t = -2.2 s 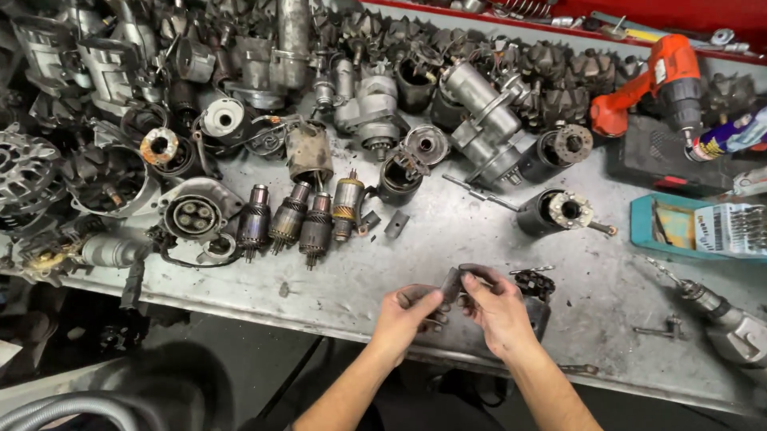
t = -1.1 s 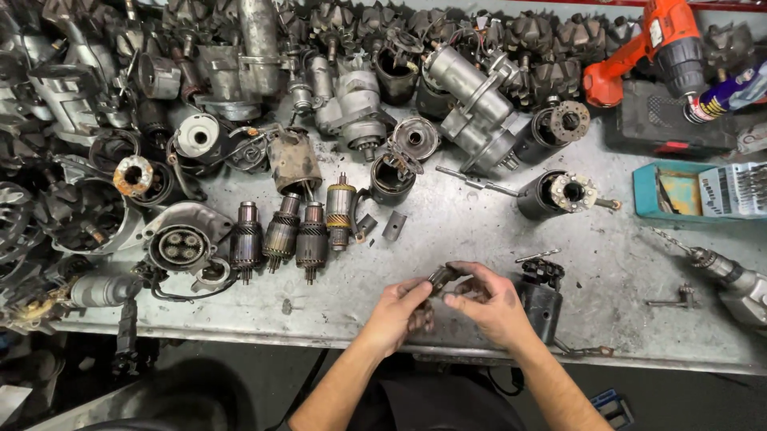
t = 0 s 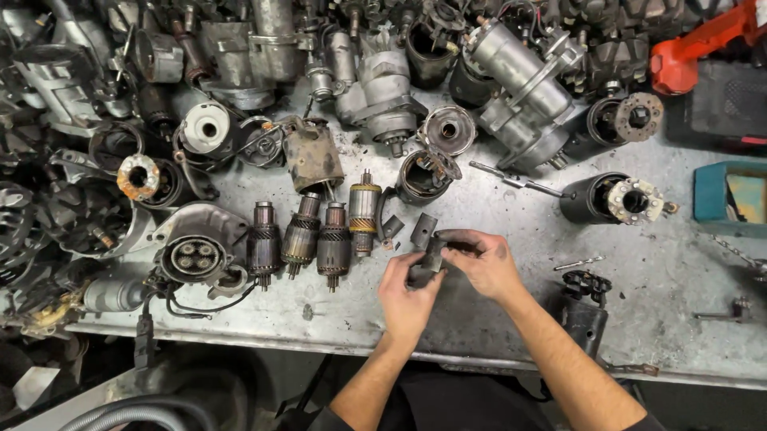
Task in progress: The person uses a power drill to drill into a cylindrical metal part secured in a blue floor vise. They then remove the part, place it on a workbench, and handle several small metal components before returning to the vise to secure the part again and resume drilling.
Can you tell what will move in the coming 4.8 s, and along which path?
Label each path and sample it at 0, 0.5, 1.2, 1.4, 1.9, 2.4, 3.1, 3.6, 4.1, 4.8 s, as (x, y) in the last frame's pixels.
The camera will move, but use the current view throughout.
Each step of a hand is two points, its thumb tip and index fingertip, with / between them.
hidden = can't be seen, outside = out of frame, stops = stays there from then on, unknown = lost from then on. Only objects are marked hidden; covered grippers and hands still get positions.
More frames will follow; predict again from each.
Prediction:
curved metal pole shoe: (433, 253) (429, 239) (435, 239) (436, 241) (436, 238) (454, 244) (472, 291) (464, 307) (444, 254) (429, 246)
bunch of dark metal pole shoes: (418, 277) (413, 260) (418, 260) (419, 262) (417, 257) (412, 265) (438, 304) (434, 326) (396, 321) (401, 319)
left hand: (442, 272)/(422, 253) (434, 253)/(417, 238) (433, 259)/(421, 241) (434, 259)/(423, 240) (427, 259)/(419, 235) (427, 259)/(410, 239) (469, 302)/(468, 297) (445, 299)/(454, 313) (415, 318)/(415, 315) (417, 317)/(414, 313)
right hand: (446, 253)/(443, 237) (441, 243)/(440, 223) (445, 247)/(449, 228) (443, 251)/(449, 230) (432, 260)/(446, 223) (449, 263)/(471, 237) (470, 323)/(492, 300) (468, 331)/(483, 300) (447, 279)/(465, 256) (431, 268)/(447, 243)

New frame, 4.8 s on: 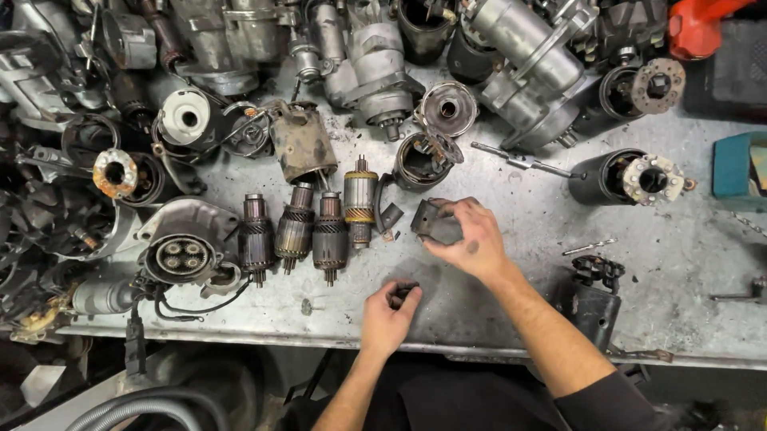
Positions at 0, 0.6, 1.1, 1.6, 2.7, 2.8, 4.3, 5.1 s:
curved metal pole shoe: (425, 218) (430, 200) (464, 196) (472, 208) (524, 232) (521, 237) (443, 272) (433, 280)
bunch of dark metal pole shoes: (401, 293) (389, 279) (399, 270) (419, 232) (423, 226) (415, 222) (421, 265) (414, 267)
left hand: (417, 291)/(415, 286) (413, 284)/(411, 279) (418, 280)/(414, 275) (432, 242)/(402, 220) (421, 229)/(399, 219) (417, 230)/(390, 223) (422, 276)/(442, 250) (418, 281)/(433, 254)
right hand: (429, 241)/(445, 214) (434, 244)/(455, 227) (464, 247)/(481, 219) (464, 256)/(479, 216) (476, 270)/(496, 240) (476, 274)/(496, 244) (433, 301)/(442, 261) (436, 306)/(442, 269)

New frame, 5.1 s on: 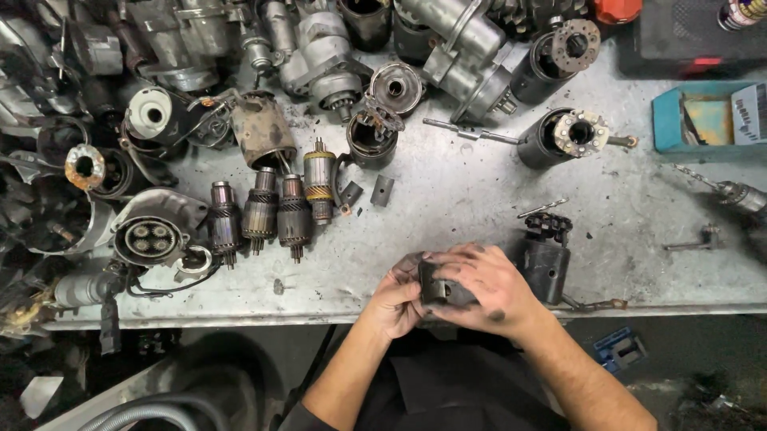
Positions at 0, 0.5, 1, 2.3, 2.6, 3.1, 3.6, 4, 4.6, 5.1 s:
curved metal pole shoe: (433, 283) (460, 219) (471, 234) (471, 234) (471, 234) (471, 234) (471, 234) (471, 234) hidden hidden
bunch of dark metal pole shoes: (409, 271) (405, 203) (435, 202) (319, 252) (319, 252) (319, 252) (319, 252) (319, 252) hidden hidden
black cylindrical starter housing with cable: (544, 265) (544, 265) (544, 265) (544, 265) (544, 265) (378, 256) (399, 244) (481, 297) outside outside
left hand: (414, 286)/(426, 255) (413, 201)/(404, 192) (427, 203)/(412, 192) (495, 321)/(488, 303) (481, 284)/(466, 263) (382, 251)/(343, 218) (394, 226)/(363, 206) (448, 270)/(433, 234) outside outside
right hand: (436, 310)/(437, 270) (441, 231)/(452, 201) (489, 231)/(484, 209) outside outside (558, 363)/(550, 351) (545, 366)/(536, 357) (564, 358)/(556, 345) outside outside

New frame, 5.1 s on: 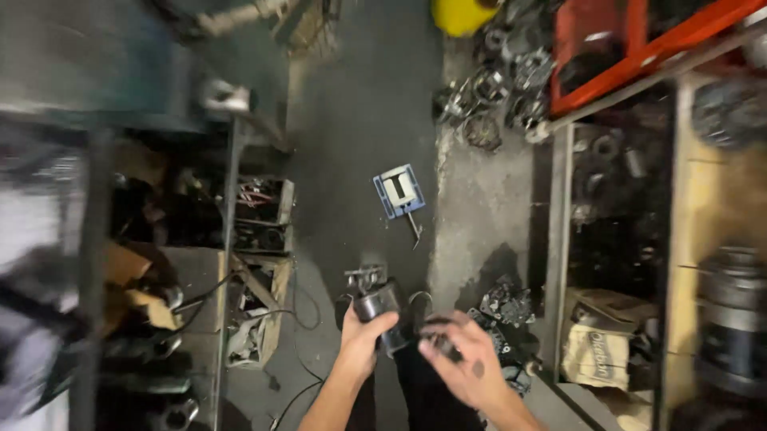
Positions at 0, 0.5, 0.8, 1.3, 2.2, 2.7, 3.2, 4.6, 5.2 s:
black cylindrical starter housing with cable: (381, 314) (394, 210) (393, 195) stops
left hand: (394, 319)/(381, 298) (393, 219)/(390, 213) (395, 198)/(391, 193) (402, 196)/(395, 191) (399, 211)/(386, 186) (402, 210)/(386, 187) (402, 211)/(397, 182) stops
right hand: (423, 349)/(426, 333) (417, 233)/(417, 230) (411, 209)/(412, 207) (415, 205)/(418, 207) (414, 212)/(419, 214) (414, 205)/(419, 210) (427, 196)/(432, 203) (415, 244)/(418, 247) (407, 250)/(413, 246)

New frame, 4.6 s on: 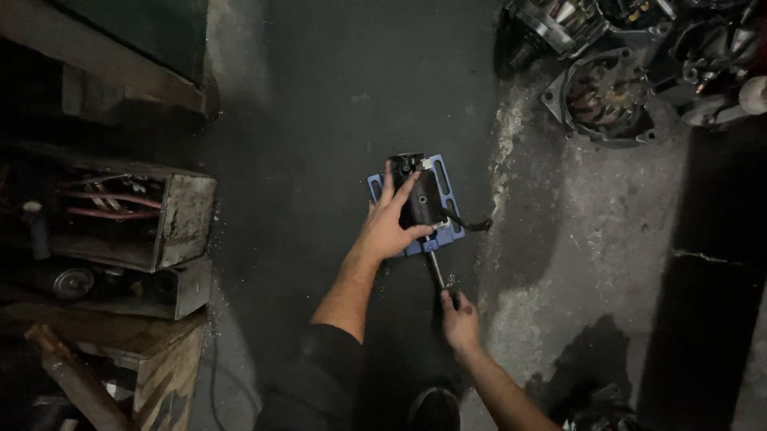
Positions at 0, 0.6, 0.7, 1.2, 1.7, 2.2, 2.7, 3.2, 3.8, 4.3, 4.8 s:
right hand: (446, 291)/(450, 294) (430, 307)/(442, 298) (440, 306)/(447, 300) (468, 290)/(464, 299) (440, 298)/(428, 311) (423, 307)/(434, 290) (441, 303)/(448, 295) (474, 286)/(462, 291) (444, 302)/(443, 304) (432, 316)/(432, 298) (444, 327)/(441, 315)

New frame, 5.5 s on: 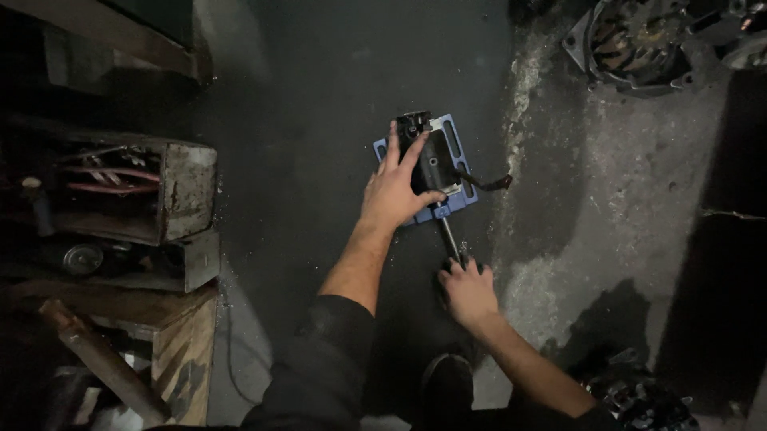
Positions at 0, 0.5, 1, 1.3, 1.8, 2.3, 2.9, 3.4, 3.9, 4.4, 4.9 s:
black cylindrical starter housing with cable: (430, 159) (430, 159) (430, 159) (430, 163) (428, 173) (425, 170) (425, 171) (425, 171) (416, 169) (420, 175) (415, 170)
blue drill press vise: (427, 170) (427, 170) (426, 170) (427, 174) (421, 185) (420, 182) (424, 183) (421, 182) (415, 181) stops
left hand: (442, 202)/(424, 130) (442, 202)/(424, 129) (442, 202)/(425, 130) (439, 207)/(429, 133) (434, 220)/(436, 144) (428, 212)/(432, 140) (439, 263)/(407, 248) (427, 296)/(414, 271) (413, 287)/(412, 285) (420, 278)/(410, 283) (428, 296)/(413, 289)
right hand: (445, 295)/(442, 273) (437, 291)/(446, 284) (445, 287)/(456, 283) (438, 301)/(436, 295) (450, 238)/(468, 228) (474, 186)/(498, 182) (474, 214)/(485, 215) (461, 222)/(474, 197) (410, 204)/(444, 148) (402, 198)/(446, 165) (394, 199)/(442, 168)

